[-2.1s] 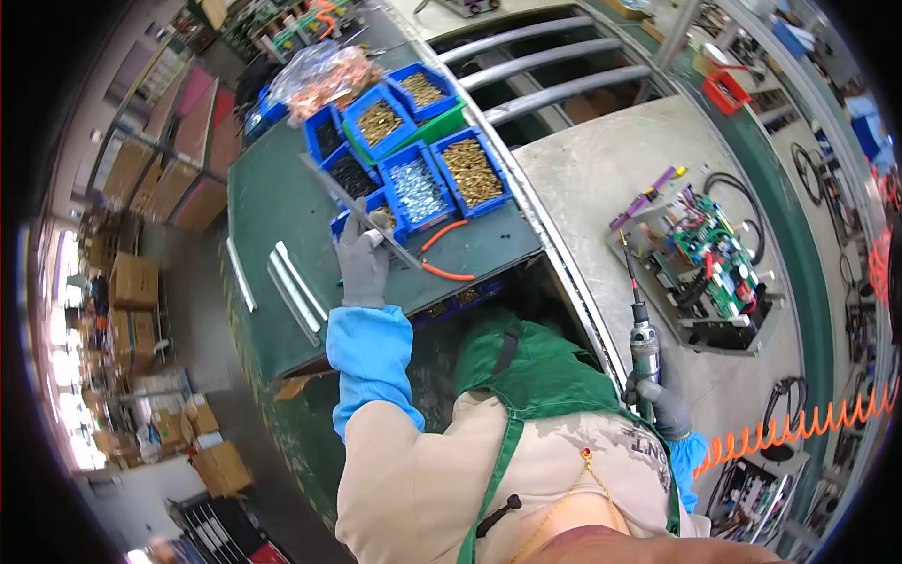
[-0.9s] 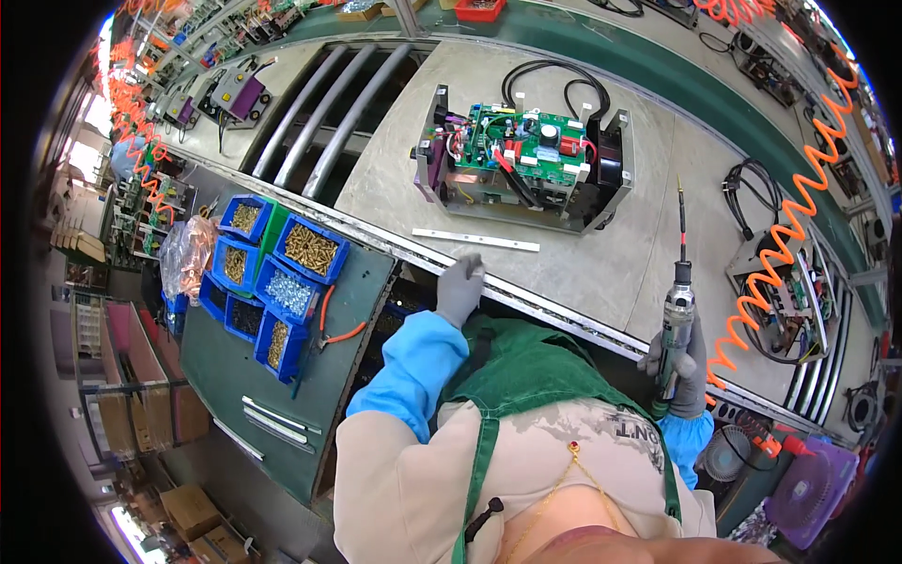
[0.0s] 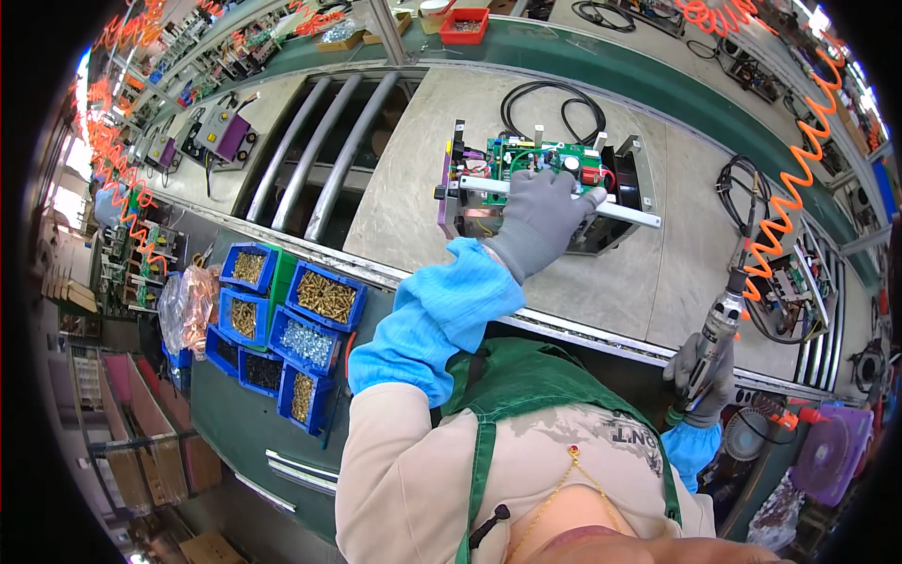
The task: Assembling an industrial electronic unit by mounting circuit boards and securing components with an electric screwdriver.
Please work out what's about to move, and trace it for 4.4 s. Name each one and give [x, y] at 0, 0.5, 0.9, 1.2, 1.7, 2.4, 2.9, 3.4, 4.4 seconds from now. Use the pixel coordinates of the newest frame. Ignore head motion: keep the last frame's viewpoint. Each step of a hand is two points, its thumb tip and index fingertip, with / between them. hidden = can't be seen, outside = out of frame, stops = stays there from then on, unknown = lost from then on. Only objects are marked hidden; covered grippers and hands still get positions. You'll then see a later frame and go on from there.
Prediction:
power screwdriver: [719, 327] [702, 332] [668, 326] [645, 342] [625, 339] [616, 327] [621, 323] [624, 329] [609, 327]
left hand: [577, 208]/[594, 198] [566, 202]/[581, 188] [560, 200]/[578, 184] [562, 201]/[581, 185] [562, 203]/[579, 184] [549, 197]/[578, 176] [372, 285]/[363, 271] [313, 335]/[306, 330] [598, 189]/[597, 187]
right hand: [727, 376]/[708, 326] [704, 379]/[691, 325] [669, 368]/[661, 316] [642, 377]/[642, 324] [622, 374]/[627, 318] [634, 359]/[618, 315] [635, 350]/[617, 323] [637, 353]/[620, 323] [618, 358]/[614, 309]

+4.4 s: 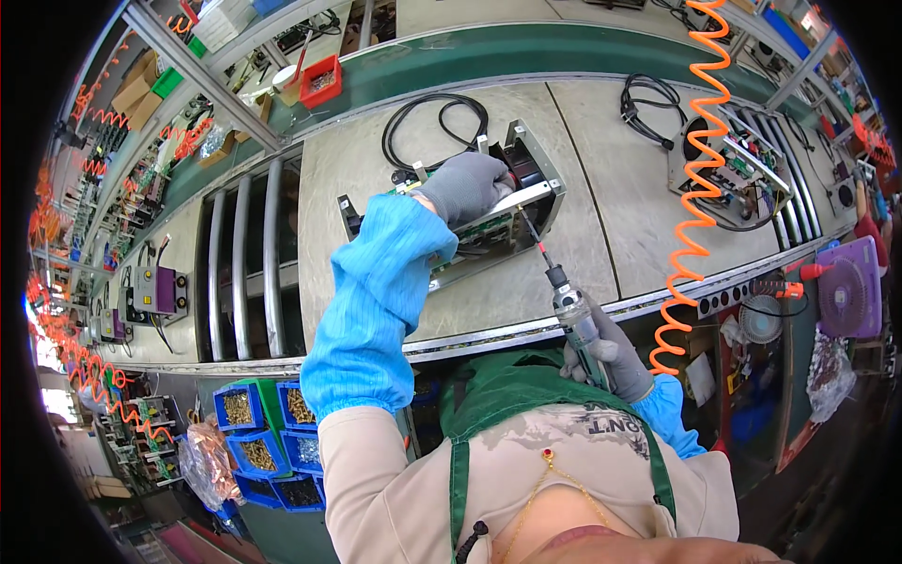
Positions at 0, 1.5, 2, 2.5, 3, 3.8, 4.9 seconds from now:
left hand: [505, 191]/[503, 187] [515, 186]/[510, 186] [515, 188]/[521, 182] [514, 186]/[519, 182] [515, 193]/[522, 188] [516, 192]/[515, 188] [506, 213]/[524, 190]
right hand: [596, 348]/[574, 294] [582, 359]/[578, 295] [580, 360]/[576, 295] unknown

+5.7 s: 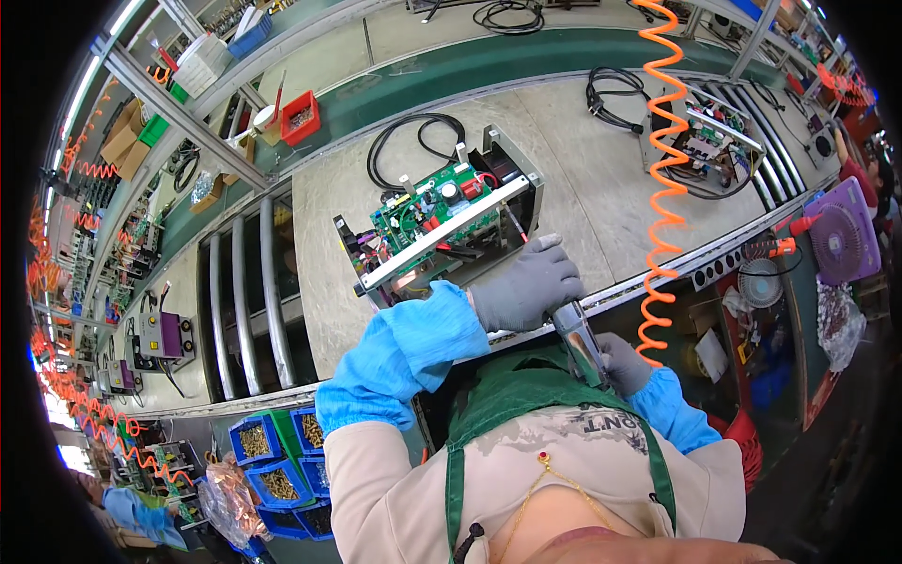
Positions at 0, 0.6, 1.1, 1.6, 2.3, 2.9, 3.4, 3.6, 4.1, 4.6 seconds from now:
power screwdriver: [568, 316] [562, 310] [562, 312] [563, 313] [568, 309] [572, 300] [575, 295] [580, 290] [593, 287] [550, 316]
left hand: [548, 311]/[577, 297] [493, 216]/[489, 194] [498, 210]/[492, 199] [497, 209]/[493, 199] [496, 212]/[493, 198] [403, 272]/[371, 242] [392, 281]/[378, 269] [399, 287]/[383, 273] [404, 297]/[382, 274] [335, 409]/[321, 407]
right hand: [597, 361]/[571, 359] [576, 347]/[561, 301] [577, 342]/[567, 283] [569, 330]/[560, 340] [573, 348]/[572, 284] [581, 335]/[579, 274] [589, 327]/[582, 269] [593, 322]/[584, 267] [618, 305]/[590, 281] [585, 329]/[552, 316]

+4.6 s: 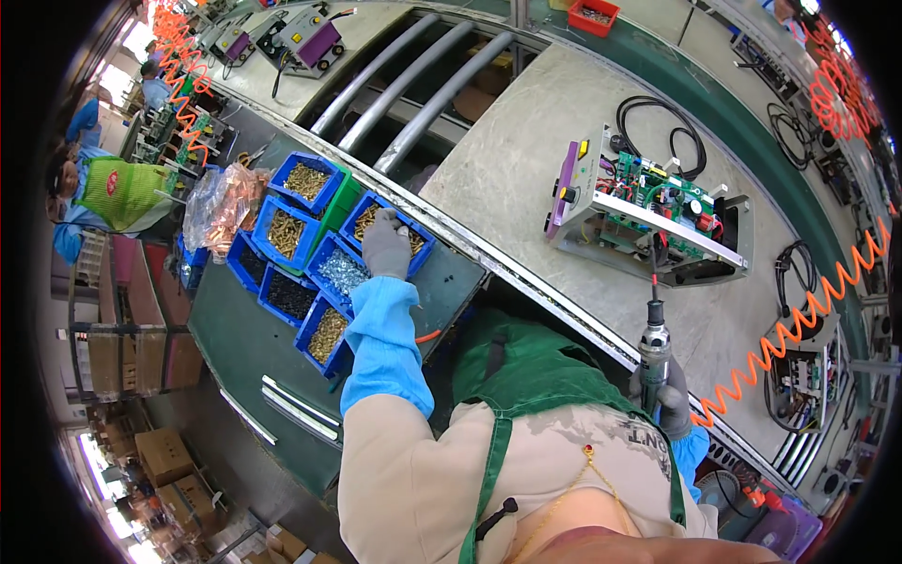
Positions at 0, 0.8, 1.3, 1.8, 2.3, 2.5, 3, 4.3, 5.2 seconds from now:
power screwdriver: [653, 352] [614, 339] [615, 342] [639, 344] [638, 360] [636, 368] [642, 361] [633, 361] [621, 358]
small brass screw: hidden [563, 231] [556, 226] [600, 219] [613, 235] [626, 236] [659, 239] [666, 238] hidden
left hand: [403, 226]/[394, 214] [556, 217]/[561, 202] [524, 235]/[529, 204] [347, 270]/[341, 268] [586, 251]/[597, 250] [628, 252]/[637, 255] [656, 188]/[662, 183] [662, 213]/[664, 213] [659, 218]/[663, 217]
right hand: [671, 389]/[646, 353] [614, 396]/[624, 315] [629, 392]/[620, 318] [652, 393]/[642, 321] [637, 410]/[645, 337] [632, 421]/[643, 347] [630, 403]/[654, 345] [622, 396]/[647, 347] [600, 384]/[643, 340]

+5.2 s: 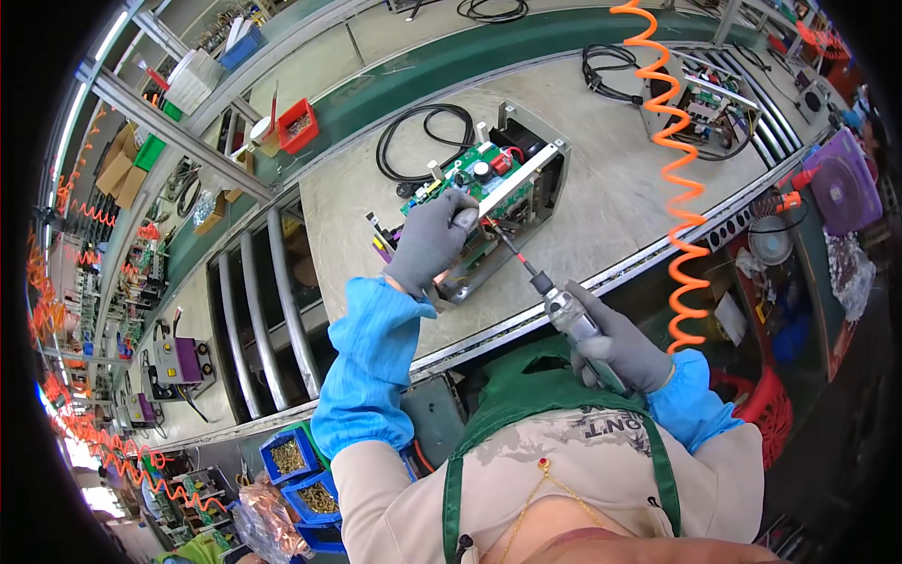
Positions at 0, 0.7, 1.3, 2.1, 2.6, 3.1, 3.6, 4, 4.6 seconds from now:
power screwdriver: [571, 319] [575, 317] [573, 325] [567, 332] [568, 337] [563, 343] [557, 363] [561, 323] [565, 316]
long silver metal bar: [486, 204] [487, 204] [489, 201] [482, 195] [476, 191] [473, 190] [485, 185] [484, 188] [481, 201]
left hand: [469, 213]/[471, 208] [470, 222]/[468, 212] [472, 221]/[469, 211] [458, 211]/[452, 202] [448, 200]/[445, 190] [456, 194]/[443, 188] [470, 191]/[457, 186] [467, 194]/[456, 189] [461, 200]/[466, 197]
right hand: [579, 353]/[570, 286] [590, 356]/[569, 298] [581, 362]/[564, 304] [585, 362]/[554, 306] [578, 364]/[547, 307] [570, 348]/[542, 305] [557, 315]/[533, 288] [562, 342]/[544, 288] [577, 343]/[550, 287]

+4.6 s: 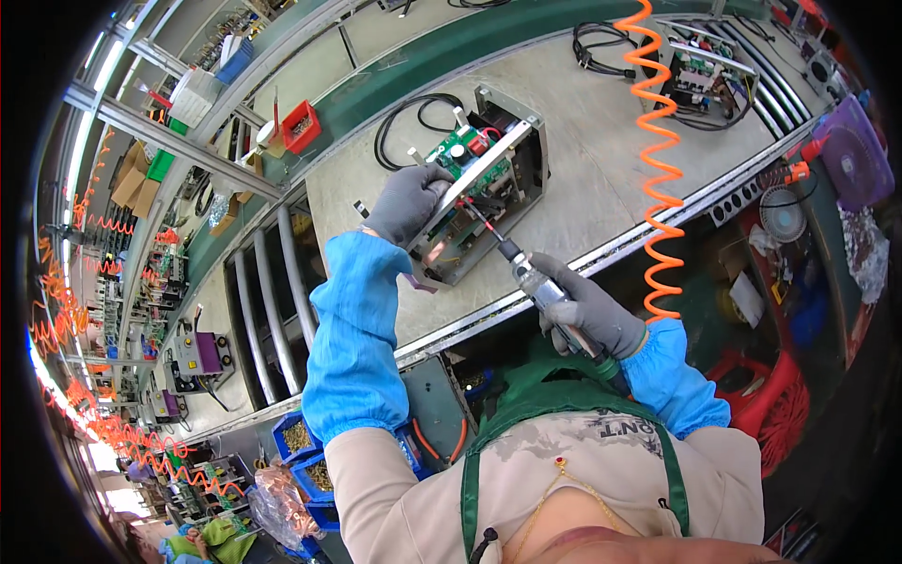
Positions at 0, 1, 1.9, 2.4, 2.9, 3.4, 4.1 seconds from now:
open electronic unit with green circuit board: [461, 186] [461, 186] [461, 186] [461, 186] [467, 186] [469, 181] [465, 162]
gray conveyor pallet board: [641, 110] [641, 110] [641, 110] [641, 110] [641, 110] [651, 100] [658, 92]
left hand: [443, 184]/[449, 180] [456, 209]/[457, 190] [456, 209]/[451, 186] [455, 211]/[453, 184] [447, 218]/[447, 193] [442, 226]/[440, 201] [408, 223]/[401, 207]
right hand: [554, 319]/[533, 264] [548, 325]/[531, 264] [547, 323]/[529, 263] [552, 334]/[539, 266] [685, 273]/[692, 271] [626, 198]/[622, 180] [622, 168]/[612, 150]

